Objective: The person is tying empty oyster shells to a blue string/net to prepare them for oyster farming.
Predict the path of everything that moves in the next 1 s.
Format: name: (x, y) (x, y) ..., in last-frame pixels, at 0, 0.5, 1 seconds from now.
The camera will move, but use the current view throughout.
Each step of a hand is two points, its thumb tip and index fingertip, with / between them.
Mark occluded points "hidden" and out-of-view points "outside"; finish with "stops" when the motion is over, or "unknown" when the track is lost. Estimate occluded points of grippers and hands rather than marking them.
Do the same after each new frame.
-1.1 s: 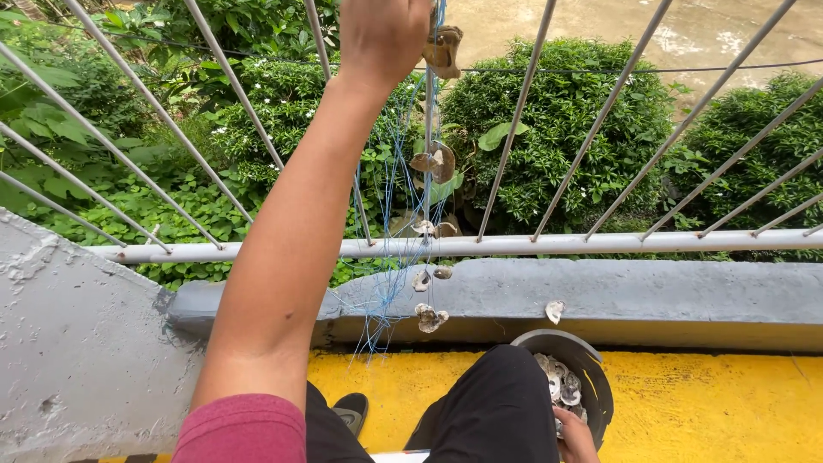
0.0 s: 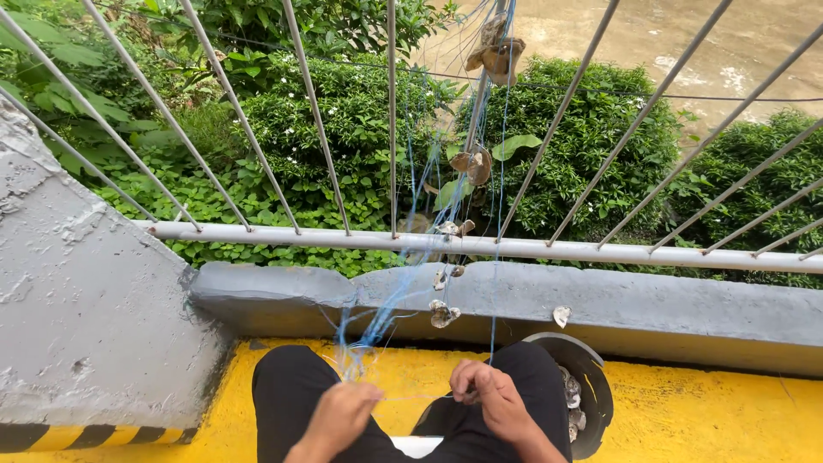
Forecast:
blue string: (492, 328) (485, 352) (408, 354)
oyster shell: (469, 395) (474, 414) (535, 377)
left hand: (377, 397)/(372, 397) (239, 437)/(228, 443) outside/(376, 458)
right hand: (475, 369)/(462, 393) (477, 385)/(463, 400) (529, 371)/(523, 356)

